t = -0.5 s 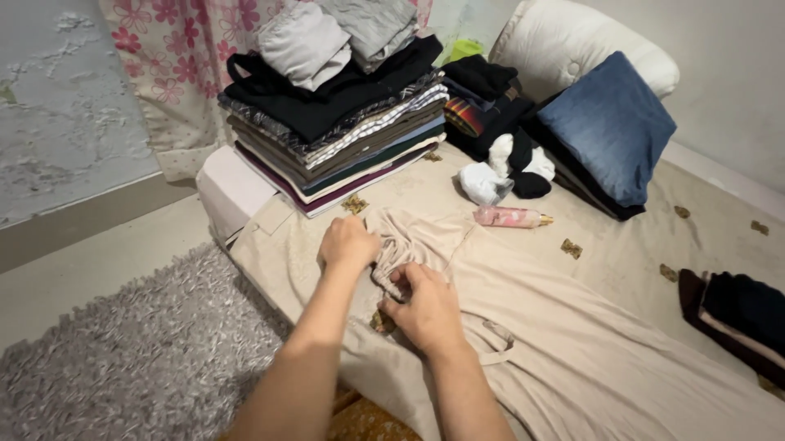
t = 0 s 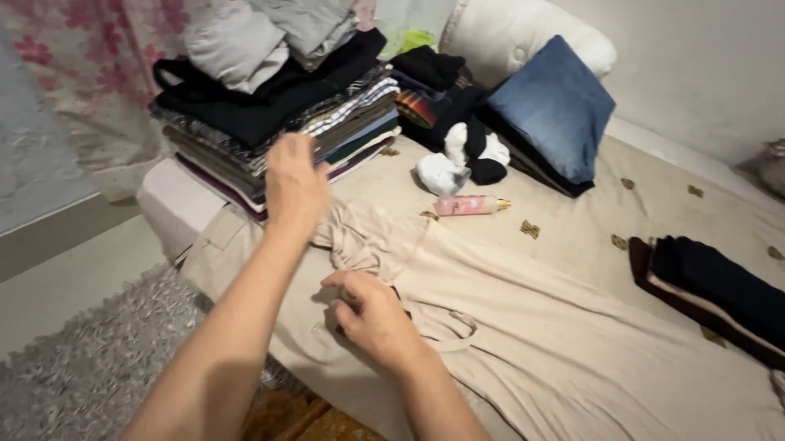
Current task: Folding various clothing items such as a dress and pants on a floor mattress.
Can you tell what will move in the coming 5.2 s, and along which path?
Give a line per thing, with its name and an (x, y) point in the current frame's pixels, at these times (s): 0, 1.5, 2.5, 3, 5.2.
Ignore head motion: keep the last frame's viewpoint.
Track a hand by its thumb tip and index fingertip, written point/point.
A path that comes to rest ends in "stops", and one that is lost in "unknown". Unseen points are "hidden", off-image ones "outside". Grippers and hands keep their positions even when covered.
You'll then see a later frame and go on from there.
beige dress: (552, 331) (569, 360) (536, 338) (540, 332) (598, 374)
left hand: (322, 167)/(315, 150) (463, 356)/(466, 356) (609, 370)/(603, 328) outside (447, 342)/(435, 335)
right hand: (341, 306)/(330, 284) outside (759, 378)/(763, 359) (724, 423)/(716, 411) unknown

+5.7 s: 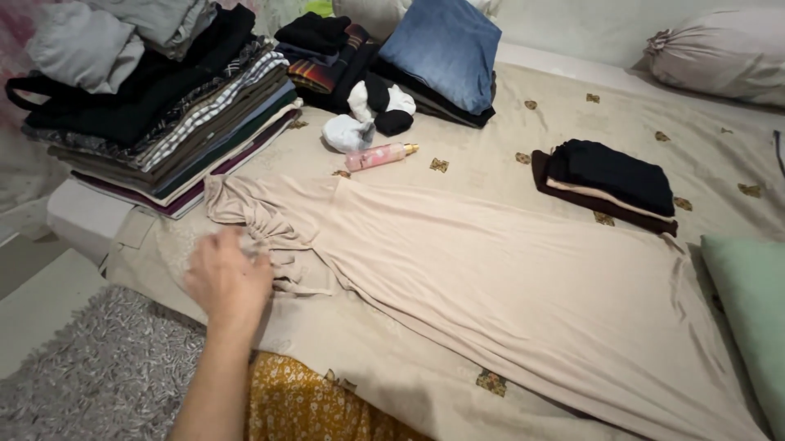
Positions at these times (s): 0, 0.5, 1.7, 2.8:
beige dress: (472, 272) (469, 274) (455, 258) (441, 253)
pink spray bottle: (379, 157) (379, 157) (379, 157) (460, 181)
left hand: (271, 257)/(255, 245) (349, 286)/(355, 288) (434, 273)/(427, 234) (435, 229)/(435, 231)

